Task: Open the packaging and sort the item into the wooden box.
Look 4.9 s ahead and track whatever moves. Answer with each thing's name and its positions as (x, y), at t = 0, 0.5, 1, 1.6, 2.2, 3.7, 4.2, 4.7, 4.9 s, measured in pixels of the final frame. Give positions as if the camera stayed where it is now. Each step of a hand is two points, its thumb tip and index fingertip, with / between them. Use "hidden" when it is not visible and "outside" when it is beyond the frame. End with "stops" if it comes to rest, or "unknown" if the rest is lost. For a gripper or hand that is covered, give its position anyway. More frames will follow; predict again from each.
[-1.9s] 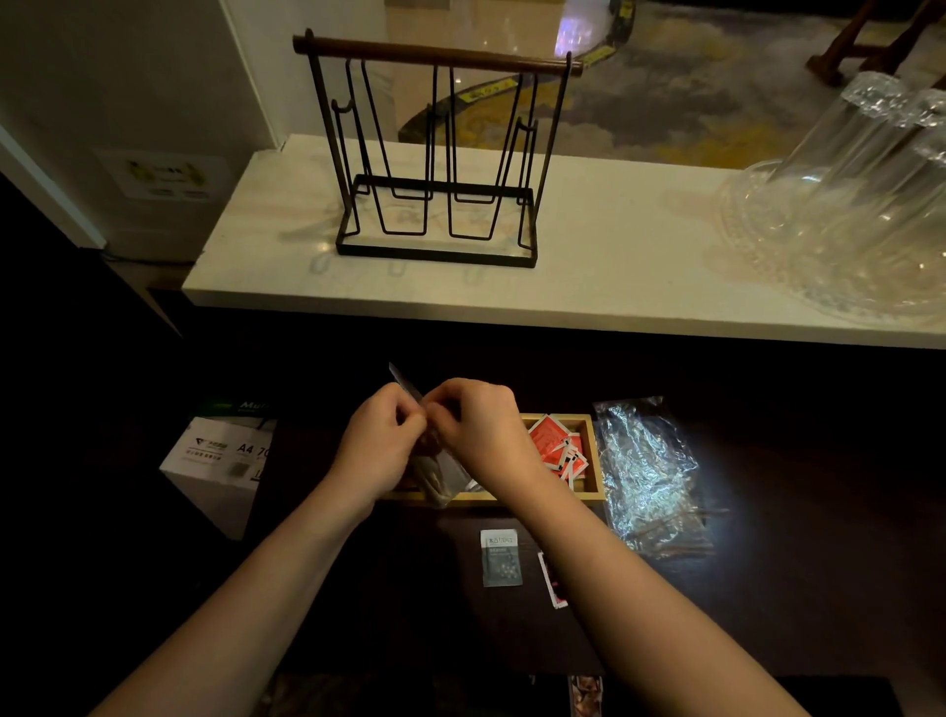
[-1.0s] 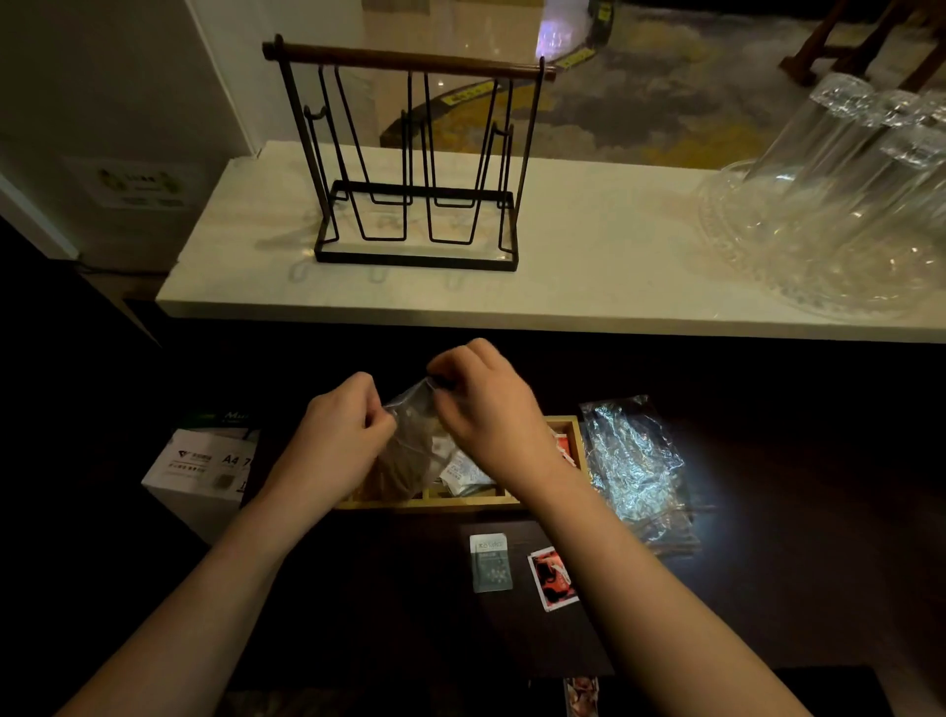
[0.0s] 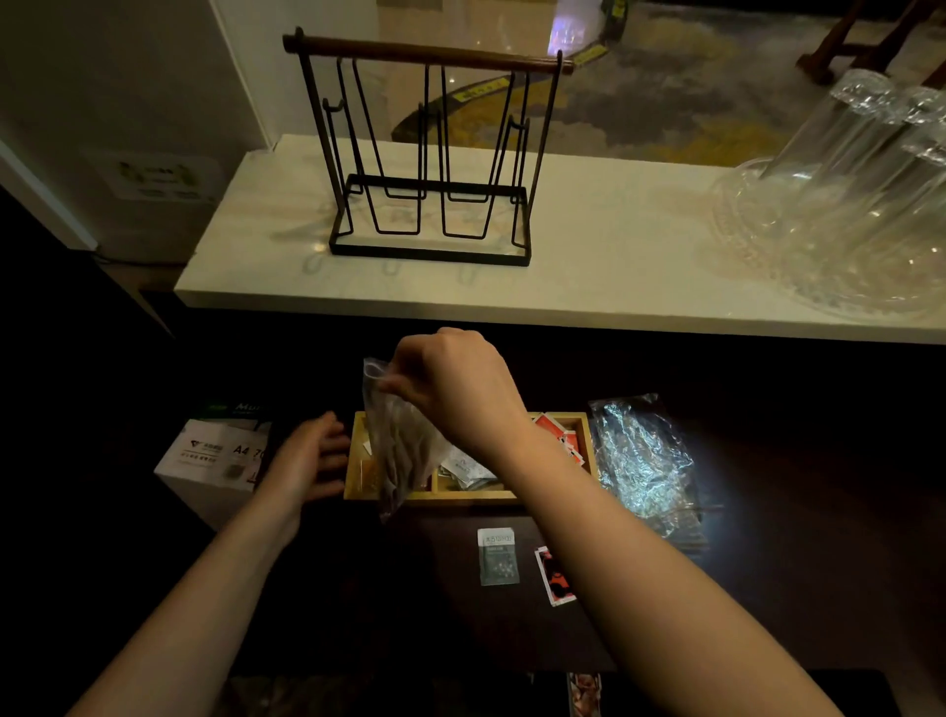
clear zip bag: (401, 439) (386, 418) (343, 432) (343, 438) (346, 425) (344, 410) (339, 409) stops
bunch of white and brown sachets: (404, 455) (365, 429) (321, 433) (354, 437) (383, 440) (391, 446) (391, 449) (402, 459) (402, 459)
left hand: (331, 414)/(351, 426) (317, 436)/(335, 441) (259, 417)/(266, 435) (275, 407)/(280, 426) (287, 383)/(294, 405) (279, 357)/(297, 382) (285, 376)/(321, 377) (321, 389)/(342, 370) (306, 379)/(336, 375)
right hand: (375, 374)/(391, 370) (413, 352)/(419, 350) (425, 398)/(428, 400) (417, 423)/(418, 423) (429, 426)/(423, 423) (427, 424)/(424, 427) (426, 424)/(425, 427) (412, 420)/(411, 419) (414, 421)/(412, 422)

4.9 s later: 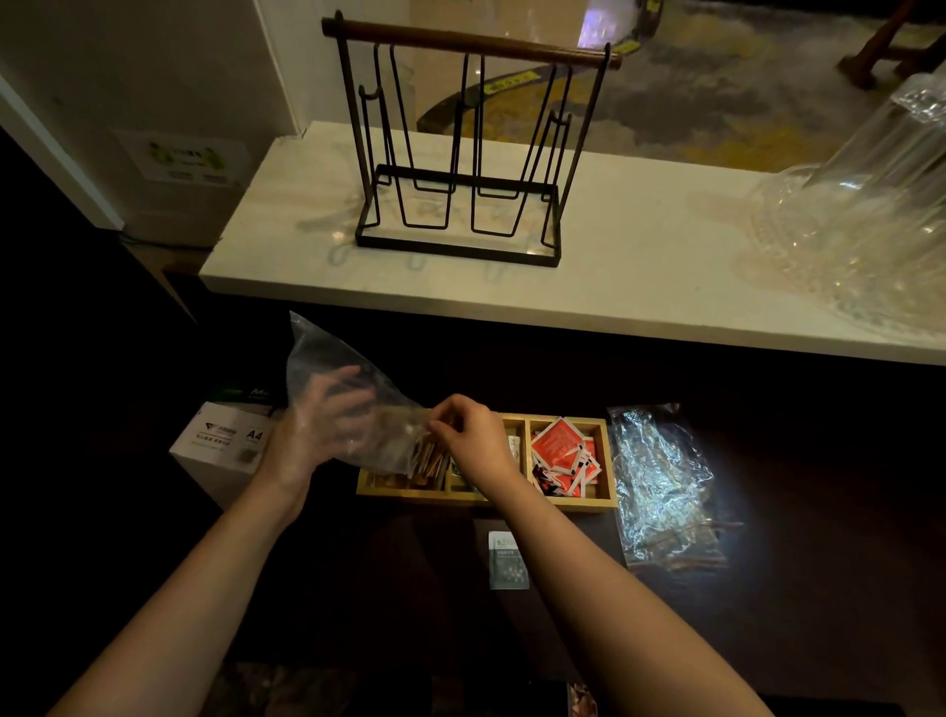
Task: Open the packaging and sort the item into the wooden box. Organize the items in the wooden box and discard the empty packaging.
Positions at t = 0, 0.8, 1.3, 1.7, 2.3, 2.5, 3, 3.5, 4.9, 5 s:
clear zip bag: (352, 402) (361, 427) (424, 430) (639, 439) (724, 481) stops
green and white tea sachet: (508, 560) (508, 560) (508, 560) (508, 560) (516, 562) (520, 567) (517, 569) hidden (498, 456) (498, 456)
red and black tea sachet: (568, 582) (568, 582) (568, 582) (568, 582) (568, 582) (568, 582) (562, 591) (564, 589) (593, 449) (594, 441)
left hand: (328, 373)/(356, 369) (299, 385)/(320, 383) (337, 369)/(366, 376) (422, 419)/(439, 420) (514, 554)/(519, 529) (515, 589)/(531, 532) (476, 637)/(505, 572) (505, 544)/(521, 524) (490, 524)/(496, 470) (483, 531)/(496, 472)
right hand: (432, 419)/(429, 420) (448, 409)/(446, 404) (484, 401)/(480, 400) (675, 459)/(684, 459) (713, 522)/(765, 525) (635, 514)/(632, 505) (576, 565)/(566, 534) (578, 565)/(570, 554) (606, 433)/(604, 430) (611, 433)/(613, 425)

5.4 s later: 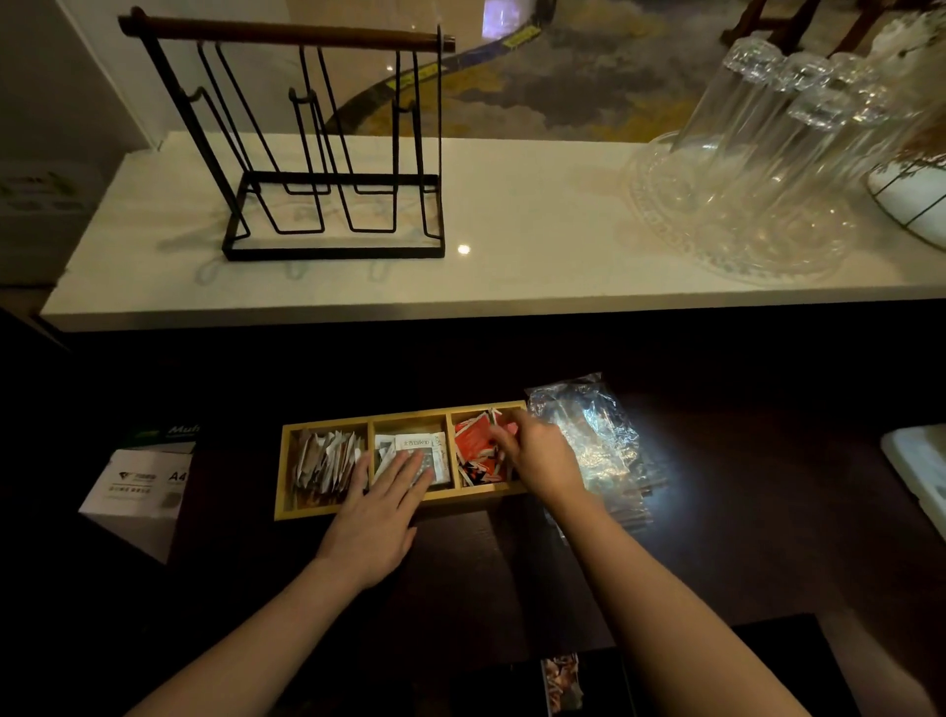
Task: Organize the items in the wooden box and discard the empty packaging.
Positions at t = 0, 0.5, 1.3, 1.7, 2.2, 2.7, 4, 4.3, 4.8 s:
clear zip bag: (594, 441) (585, 454) (652, 436) (670, 438) (665, 434) (734, 375) (649, 388) (662, 384) (667, 447)
pile of empty clear plastic bags: (603, 454) (603, 454) (653, 436) (670, 438) (663, 435) (727, 378) (629, 393) (643, 388) (659, 448)
left hand: (408, 538)/(421, 471) (405, 543)/(417, 472) (578, 488)/(591, 473) (584, 479)/(587, 463) (584, 464)/(578, 445) (608, 402)/(568, 403) (523, 444)/(517, 431) (539, 452)/(537, 427) (536, 470)/(542, 462)
right hand: (493, 426)/(505, 424) (596, 442)/(629, 432) (623, 441)/(639, 443) (619, 455)/(636, 458) (596, 452)/(597, 451) (623, 421)/(618, 408) (622, 408)/(574, 406) (521, 452)/(513, 440) (560, 496)/(557, 477)

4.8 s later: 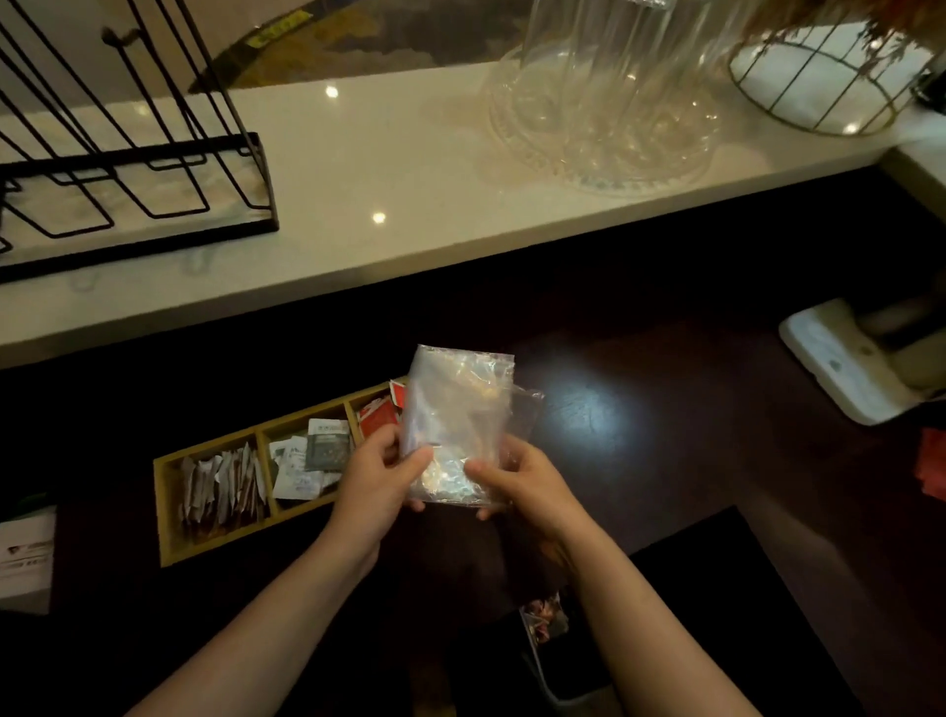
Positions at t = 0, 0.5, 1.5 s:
clear zip bag: (461, 421) (597, 514) (582, 631)
pile of empty clear plastic bags: (461, 421) (597, 514) (582, 631)
left hand: (432, 447)/(435, 436) (508, 512)/(522, 500) (548, 575)/(575, 545)
right hand: (464, 466)/(461, 446) (586, 557)/(593, 551) (596, 668)/(597, 661)

